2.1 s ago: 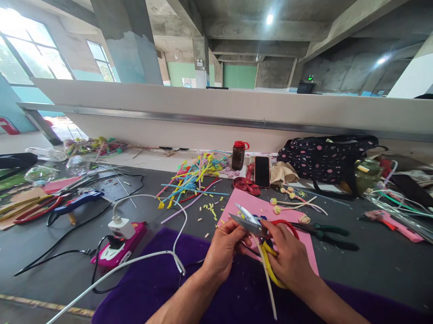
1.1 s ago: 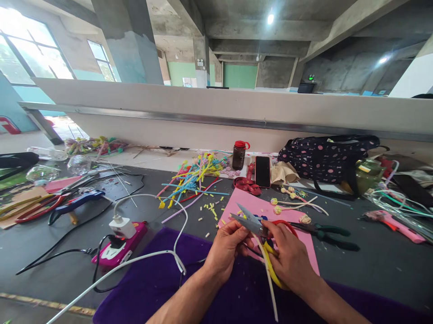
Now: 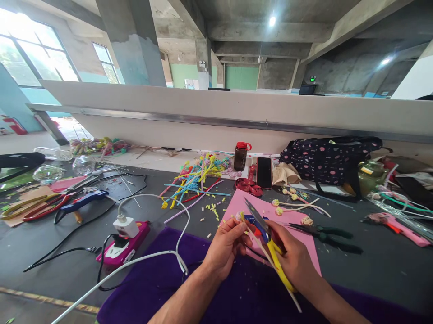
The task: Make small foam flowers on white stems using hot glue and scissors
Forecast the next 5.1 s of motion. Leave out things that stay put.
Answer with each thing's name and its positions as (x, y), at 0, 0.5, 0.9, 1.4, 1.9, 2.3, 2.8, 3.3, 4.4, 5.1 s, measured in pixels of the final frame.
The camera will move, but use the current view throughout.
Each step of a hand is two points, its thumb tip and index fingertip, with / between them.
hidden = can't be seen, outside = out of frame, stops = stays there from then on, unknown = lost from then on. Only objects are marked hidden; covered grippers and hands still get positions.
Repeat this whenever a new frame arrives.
scissors with red and yellow handles: (269, 239) (279, 234) (277, 239) (275, 239) (271, 238) (269, 239) (265, 239) (264, 239) (263, 237) (272, 239)
foam flower on white stem: (267, 256) (260, 267) (268, 260) (256, 265) (257, 265) (264, 268) (265, 265) (265, 262) (265, 258) (263, 259)
left hand: (248, 224)/(249, 228) (251, 227)/(257, 235) (254, 232)/(256, 235) (247, 225)/(250, 230) (249, 225)/(250, 231) (251, 228)/(251, 236) (252, 229)/(254, 233) (253, 229)/(255, 232) (252, 227)/(252, 231) (250, 224)/(252, 231)

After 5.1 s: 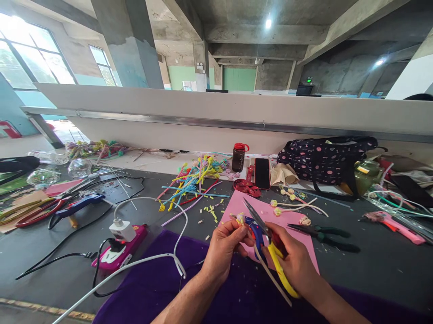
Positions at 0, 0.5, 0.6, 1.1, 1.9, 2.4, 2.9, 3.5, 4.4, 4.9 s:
foam flower on white stem: (261, 261) (260, 266) (260, 266) (260, 267) (247, 266) (244, 270) (244, 270) (247, 268) stops
left hand: (247, 226)/(250, 232) (247, 228)/(248, 236) (247, 229)/(247, 236) (247, 227)/(247, 236) (245, 226)/(250, 235) (248, 232)/(251, 239) (249, 234)/(249, 241) stops
right hand: (267, 249)/(264, 227) (271, 252)/(263, 228) (271, 251)/(264, 228) (268, 249)/(263, 228) (269, 241)/(268, 221) (268, 243)/(267, 222) (267, 258)/(267, 229) (265, 255)/(267, 228) (265, 257)/(266, 229) (263, 260)/(265, 230)

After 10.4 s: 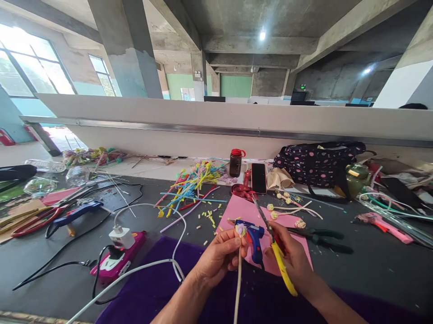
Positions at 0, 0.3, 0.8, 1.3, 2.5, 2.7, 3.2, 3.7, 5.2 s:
scissors with red and yellow handles: (274, 243) (282, 243) (313, 270) (322, 267) stops
foam flower on white stem: (239, 272) (237, 273) (237, 282) (242, 278) (241, 273) (238, 273) (234, 275) (231, 269) (224, 258)
left hand: (242, 240)/(244, 247) (237, 238)/(240, 247) (237, 240)/(240, 249) (240, 248)/(246, 248) (240, 244)/(243, 250) (239, 244)/(245, 254) (238, 237)/(245, 248) (238, 228)/(243, 234) (225, 223)/(229, 228)
right hand: (267, 249)/(268, 225) (281, 253)/(279, 232) (327, 284)/(314, 260) (245, 262)/(242, 259) (255, 245)/(251, 251) (255, 240)/(251, 242) (250, 236)/(245, 235) (267, 225)/(263, 223) (234, 232)/(234, 232)

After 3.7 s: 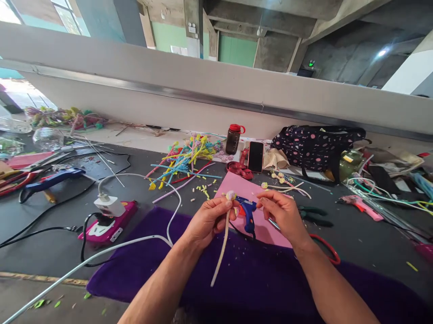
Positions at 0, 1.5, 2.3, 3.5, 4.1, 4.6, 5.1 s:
foam flower on white stem: (225, 238) (218, 229) (237, 238) (235, 240) stops
left hand: (234, 202)/(238, 208) (221, 197)/(225, 201) (238, 205)/(237, 209) (238, 206)/(238, 213) stops
right hand: (263, 200)/(258, 199) (227, 206)/(227, 206) (244, 207)/(242, 207) (246, 208)/(246, 212) (250, 198)/(245, 207) (245, 207)/(244, 211) (246, 204)/(244, 212)

